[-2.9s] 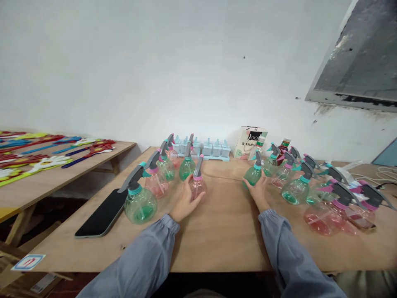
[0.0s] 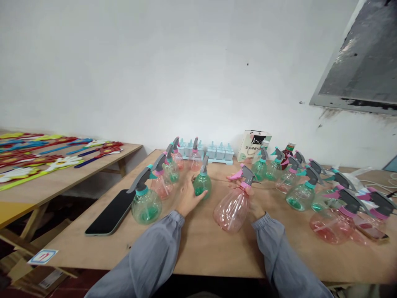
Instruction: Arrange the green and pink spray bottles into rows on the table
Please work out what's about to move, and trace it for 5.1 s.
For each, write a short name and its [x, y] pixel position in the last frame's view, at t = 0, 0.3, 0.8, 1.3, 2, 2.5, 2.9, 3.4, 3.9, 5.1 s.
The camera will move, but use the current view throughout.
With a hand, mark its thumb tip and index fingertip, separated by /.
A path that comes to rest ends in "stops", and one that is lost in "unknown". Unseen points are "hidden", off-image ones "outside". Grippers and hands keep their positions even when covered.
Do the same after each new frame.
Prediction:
pink spray bottle: hidden [236, 199] [271, 187] [271, 179] stops
green spray bottle: [202, 180] [202, 181] [202, 182] [204, 182] [220, 198] [223, 202] [227, 199] [227, 202] [227, 197] [283, 197]
left hand: [205, 191]/[194, 174] [205, 191]/[195, 174] [205, 191]/[195, 174] [205, 192]/[197, 175] [224, 209]/[218, 190] unknown

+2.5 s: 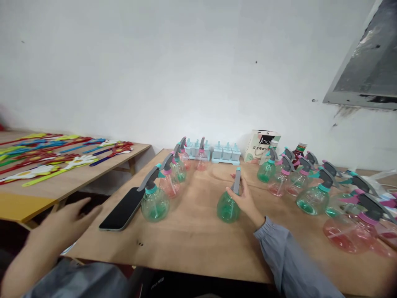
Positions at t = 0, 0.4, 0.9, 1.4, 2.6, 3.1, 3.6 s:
green spray bottle: [230, 203] [234, 200] [235, 203] [234, 198] [293, 200] stops
right hand: [225, 187]/[231, 175] [236, 182]/[238, 179] [239, 184]/[239, 180] [239, 183]/[241, 177] [295, 184]/[309, 178] unknown

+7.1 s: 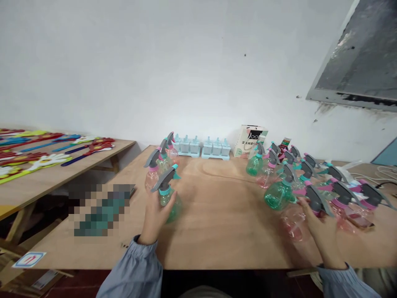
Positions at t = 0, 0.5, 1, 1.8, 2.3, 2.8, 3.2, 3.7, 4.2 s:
green spray bottle: [167, 200] [166, 200] [195, 195] [217, 196] [224, 199] [220, 202] [219, 201] [217, 199] [231, 186]
pink spray bottle: [153, 175] [153, 175] [153, 175] [154, 178] [180, 181] stops
left hand: [175, 191]/[168, 184] [175, 191]/[168, 186] [197, 195]/[196, 185] [158, 164]/[141, 158] [185, 176]/[180, 176] stops
right hand: [299, 197]/[302, 197] [297, 188]/[307, 187] [253, 202]/[259, 195] [214, 179]/[214, 169] [229, 171]/[220, 171] [226, 172]/[223, 175] [225, 171]/[224, 174] [224, 170]/[222, 174] [223, 173]/[236, 162]

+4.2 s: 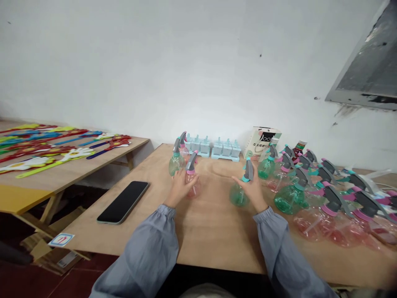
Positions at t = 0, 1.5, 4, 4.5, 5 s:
green spray bottle: [241, 188] [249, 160] stops
pink spray bottle: [192, 180] [201, 179] [242, 210] [246, 181] [258, 176]
green spray bottle: [176, 162] [176, 162] [199, 176] stops
left hand: [196, 176]/[191, 176] [203, 182]/[198, 171] [204, 185]/[195, 171] stops
right hand: [234, 175]/[247, 164] [225, 172]/[233, 157] [247, 177]/[237, 177] [256, 166]/[251, 167] [252, 172]/[258, 167]

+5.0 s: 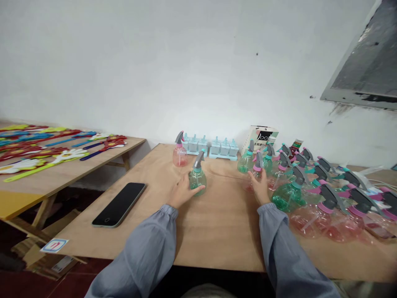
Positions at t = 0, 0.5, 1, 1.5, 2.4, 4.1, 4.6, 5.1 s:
green spray bottle: [197, 176] [199, 177] [212, 185] [216, 190] [229, 189] [232, 195] [263, 192] [263, 191]
pink spray bottle: [179, 153] [179, 153] [179, 153] [179, 153] [190, 162] hidden [196, 181] [199, 185]
left hand: [203, 186]/[193, 172] [204, 186]/[194, 172] [214, 197]/[207, 180] [224, 210]/[211, 192] [194, 163]/[189, 161] unknown
right hand: [250, 171]/[256, 165] [251, 173]/[263, 169] [220, 178]/[231, 162] [207, 176]/[213, 163] [226, 164]/[224, 163] [232, 164]/[230, 170] [261, 170]/[265, 176] [264, 176]/[264, 176]

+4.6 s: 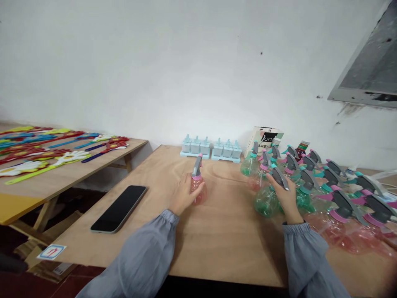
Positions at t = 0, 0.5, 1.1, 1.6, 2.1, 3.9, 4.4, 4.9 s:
green spray bottle: [269, 197] [269, 196] [270, 194] [267, 195] [267, 195] [240, 192] [228, 193] [225, 200]
pink spray bottle: [198, 185] [201, 189] [203, 195] [206, 214] [204, 212] [179, 171] [180, 163] [181, 154]
left hand: [201, 183]/[199, 178] [203, 186]/[202, 181] [209, 177]/[208, 167] [207, 185]/[213, 180] [206, 185]/[208, 184] [186, 176]/[176, 166] unknown
right hand: [267, 174]/[271, 180] [269, 180]/[270, 180] [261, 191]/[270, 185] [260, 192]/[269, 185] [259, 192]/[268, 184] [230, 203]/[246, 185] [218, 208]/[233, 185] [213, 222]/[225, 194]

